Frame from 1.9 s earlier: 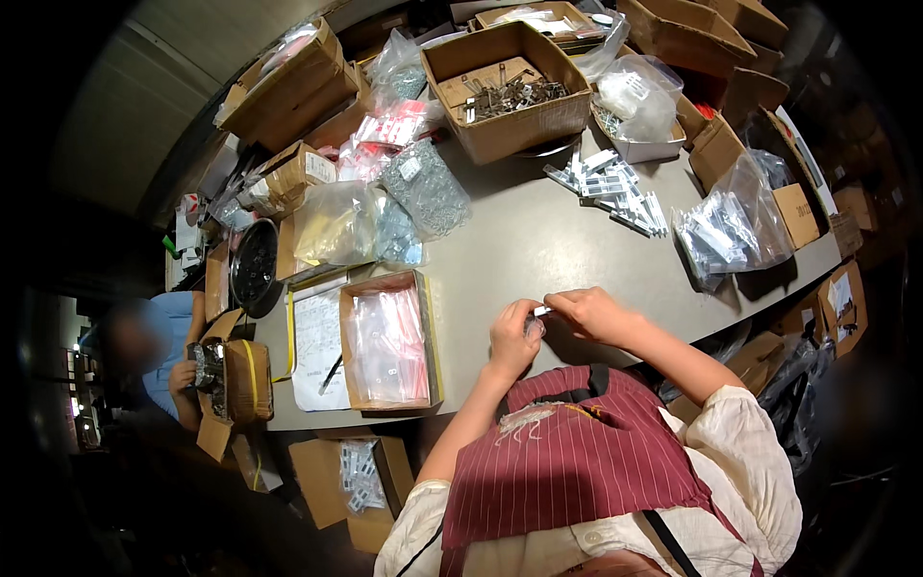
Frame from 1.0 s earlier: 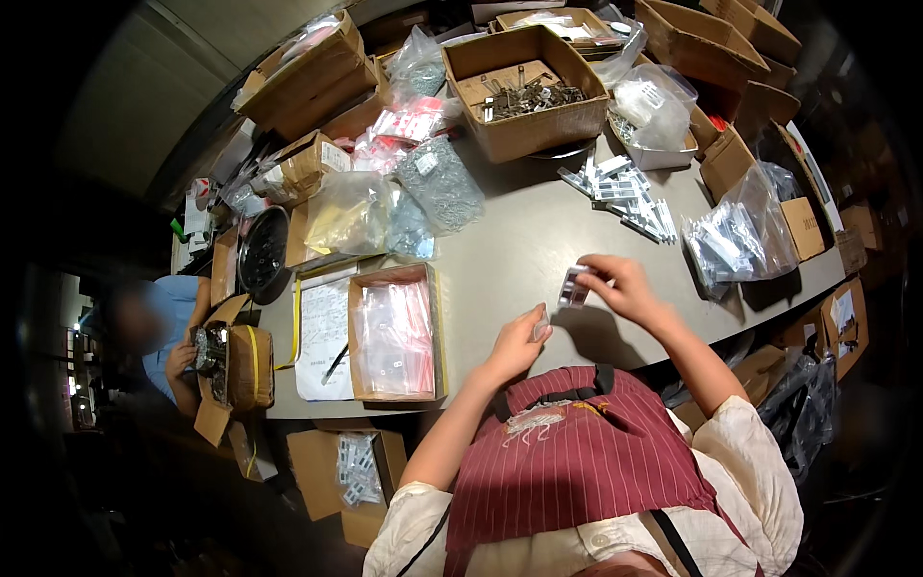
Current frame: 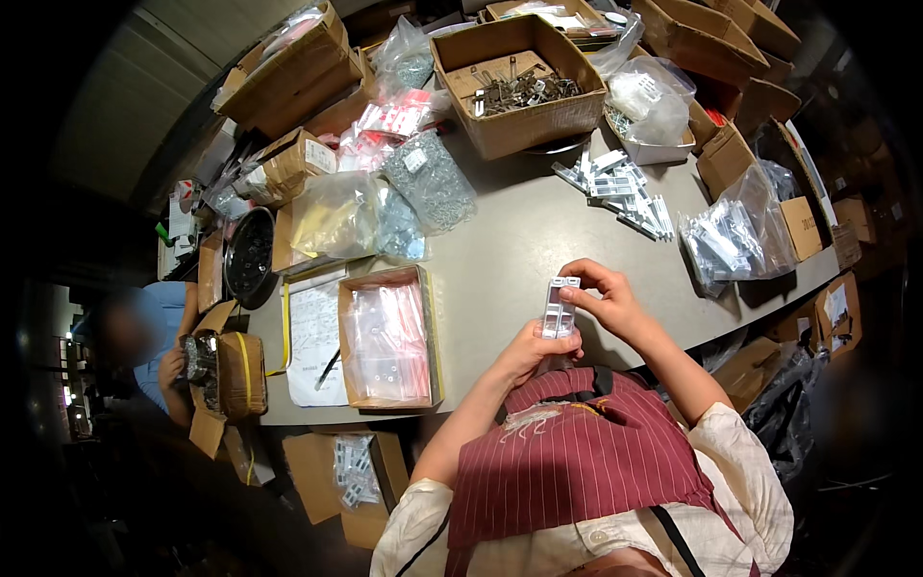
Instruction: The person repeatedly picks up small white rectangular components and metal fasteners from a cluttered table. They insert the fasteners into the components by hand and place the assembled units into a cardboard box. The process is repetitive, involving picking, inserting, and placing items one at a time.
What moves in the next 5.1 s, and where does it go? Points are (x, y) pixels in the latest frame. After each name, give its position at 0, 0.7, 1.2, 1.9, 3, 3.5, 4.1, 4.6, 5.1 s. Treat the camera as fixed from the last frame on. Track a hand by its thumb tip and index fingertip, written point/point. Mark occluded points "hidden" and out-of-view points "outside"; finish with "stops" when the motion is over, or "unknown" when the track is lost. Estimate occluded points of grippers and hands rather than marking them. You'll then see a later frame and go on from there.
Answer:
small clear zip bag: (555, 355) (499, 337) (503, 347) (509, 354) (555, 323) (540, 328) (533, 344) (520, 355) (424, 414)
pair of white rectangular components: (560, 307) (500, 334) (497, 333) (503, 342) (554, 322) (542, 328) (534, 345) (485, 389) (429, 435)
left hand: (579, 340)/(578, 337) (519, 327)/(513, 328) (517, 326)/(511, 329) (522, 335)/(516, 336) (568, 330)/(569, 312) (533, 316)/(536, 309) (520, 323)/(522, 323) (510, 345)/(507, 342) (419, 416)/(414, 411)
right hand: (563, 294)/(560, 282) (460, 252)/(453, 214) (524, 295)/(510, 259) (523, 264)/(506, 259) (565, 318)/(550, 314) (565, 319)/(563, 309) (551, 330)/(540, 317) (526, 347)/(524, 337) (434, 413)/(428, 403)

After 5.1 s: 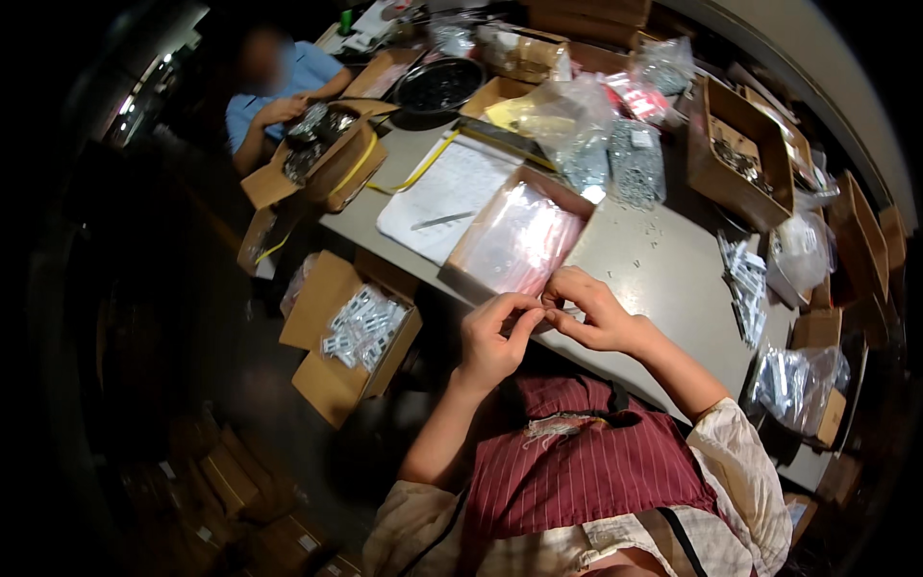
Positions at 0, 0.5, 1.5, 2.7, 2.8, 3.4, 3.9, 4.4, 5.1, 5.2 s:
small clear zip bag: (542, 312) (430, 333) hidden hidden hidden hidden hidden hidden hidden hidden
pair of white rectangular components: (513, 336) (433, 333) hidden hidden hidden hidden hidden hidden hidden hidden
small clear zip bag: hidden hidden hidden (597, 310) (600, 311) (605, 332) (635, 349) (619, 329) (630, 319) (632, 320)
left hand: (536, 310)/(534, 303) (399, 323)/(401, 320) (339, 291)/(334, 284) (595, 322)/(609, 317) (597, 321)/(609, 318) (600, 333)/(605, 326) (630, 350)/(628, 334) (612, 331)/(619, 315) (635, 330)/(638, 315) (635, 330)/(638, 314)
right hand: (553, 317)/(553, 306) (460, 325)/(454, 314) (549, 231)/(538, 225) (652, 255)/(646, 243) (647, 267)/(639, 253) (667, 321)/(662, 304) (657, 370)/(648, 341) (661, 324)/(663, 312) (663, 313)/(669, 307) (666, 311)/(671, 307)

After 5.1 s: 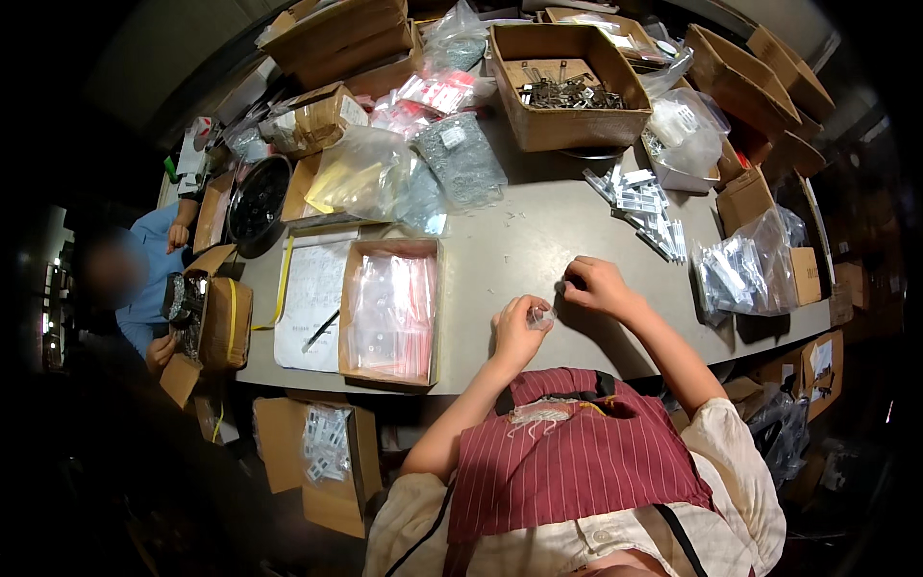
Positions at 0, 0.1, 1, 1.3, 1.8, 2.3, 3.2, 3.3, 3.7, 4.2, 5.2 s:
small clear zip bag: (538, 316) (541, 315) (543, 322) (543, 320) (534, 325) (514, 321) (519, 309) (522, 307) (542, 345) (531, 314) (523, 298)
pair of white rectangular components: hidden hidden hidden hidden hidden hidden (600, 222) (578, 251) (552, 296) (534, 287) (525, 298)
left hand: (550, 322)/(543, 308) (550, 321)/(543, 306) (550, 326)/(546, 311) (550, 325)/(545, 309) (545, 334)/(541, 310) (530, 326)/(521, 309) (532, 313)/(522, 299) (534, 312)/(522, 298) (565, 324)/(566, 308) (544, 287)/(557, 273) (499, 285)/(501, 284)
right hand: (569, 289)/(572, 279) (569, 288)/(572, 280) (576, 308)/(580, 298) (567, 285)/(575, 277) (571, 298)/(573, 294) (578, 262)/(577, 245) (605, 241)/(615, 216) (580, 270)/(581, 251) (555, 291)/(557, 273) (545, 257)/(537, 248) (546, 285)/(546, 257)

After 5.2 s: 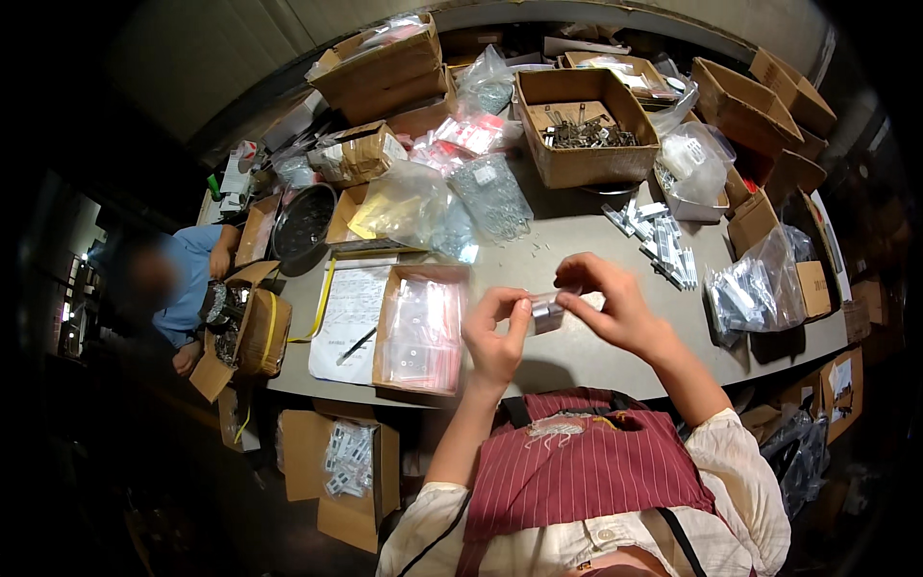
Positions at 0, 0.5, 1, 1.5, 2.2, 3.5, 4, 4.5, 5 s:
small clear zip bag: (544, 312) (480, 367) hidden hidden hidden hidden hidden hidden hidden
pair of white rectangular components: (545, 312) (482, 368) hidden hidden hidden hidden hidden hidden hidden
small clear zip bag: hidden hidden hidden hidden (536, 364) (527, 348) (539, 343) (555, 361) (542, 355)
left hand: (523, 301)/(525, 300) (459, 357)/(458, 359) (315, 464)/(316, 462) (424, 372)/(391, 357) (514, 341)/(517, 339) (534, 353)/(528, 348) (545, 349)/(538, 336) (548, 358)/(551, 336) (551, 363)/(544, 337)
right hand: (563, 299)/(563, 275) (500, 363)/(497, 352) (433, 333)/(440, 308) (437, 298)/(433, 305) (553, 359)/(553, 355) (545, 294)/(533, 286) (588, 331)/(571, 322) (579, 384)/(545, 367) (575, 338)/(570, 328)

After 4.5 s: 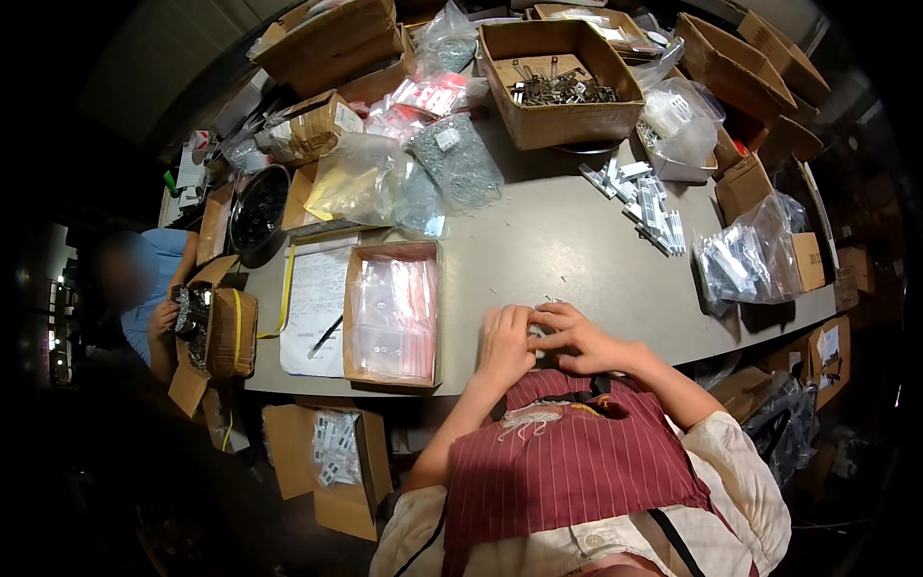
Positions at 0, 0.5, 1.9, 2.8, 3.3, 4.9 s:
small clear zip bag: (537, 338) (522, 331) (536, 318) (535, 322) (540, 321) (542, 325)
left hand: (529, 334)/(530, 311) (532, 339)/(522, 311) (546, 321)/(544, 305) (544, 324)/(538, 304) (548, 322)/(546, 307) (563, 319)/(562, 314)
right hand: (564, 362)/(526, 347) (556, 310)/(551, 299) (576, 314)/(574, 300) (548, 324)/(543, 315) (642, 254)/(657, 238) (581, 320)/(581, 312)

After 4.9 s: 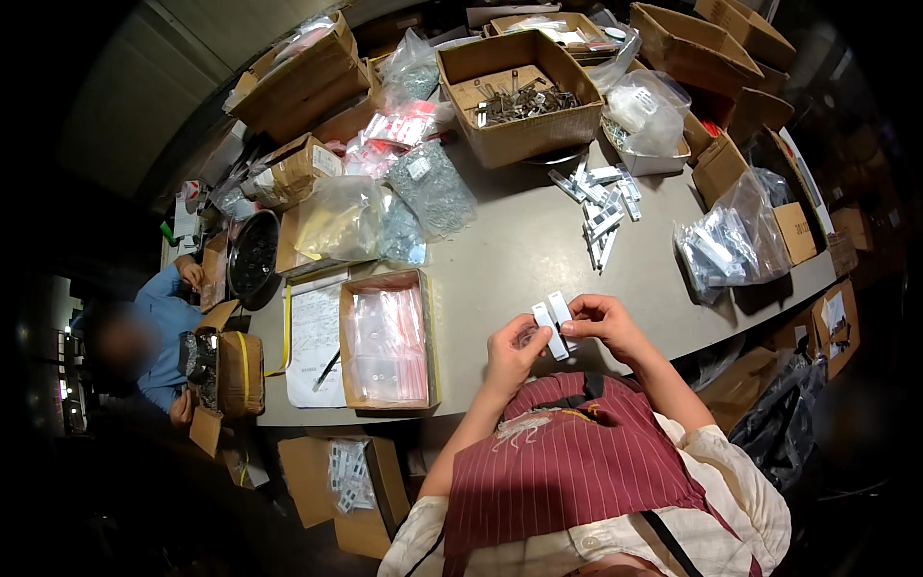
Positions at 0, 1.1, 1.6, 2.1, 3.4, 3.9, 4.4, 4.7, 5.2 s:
small clear zip bag: (528, 338) (533, 340) (546, 365) (549, 371) (530, 340) (534, 334) (533, 334) (527, 342) (529, 352)
pair of white rectangular components: (555, 325) (578, 304) (546, 316) (541, 322) (530, 339) (535, 329) (533, 334) (529, 346) (529, 355)
left hand: (547, 329)/(546, 324) (549, 353)/(550, 326) (564, 350)/(569, 334) (562, 357)/(571, 342) (536, 345)/(537, 328) (520, 329)/(522, 323) (533, 337)/(528, 325) (519, 332)/(518, 322) (516, 329)/(515, 326)
right hand: (565, 327)/(564, 320) (579, 314)/(572, 297) (547, 330)/(541, 313) (546, 332)/(529, 290) (547, 339)/(545, 329) (544, 327)/(541, 313) (543, 320)/(540, 305) (541, 325)/(537, 312) (533, 330)/(529, 320)

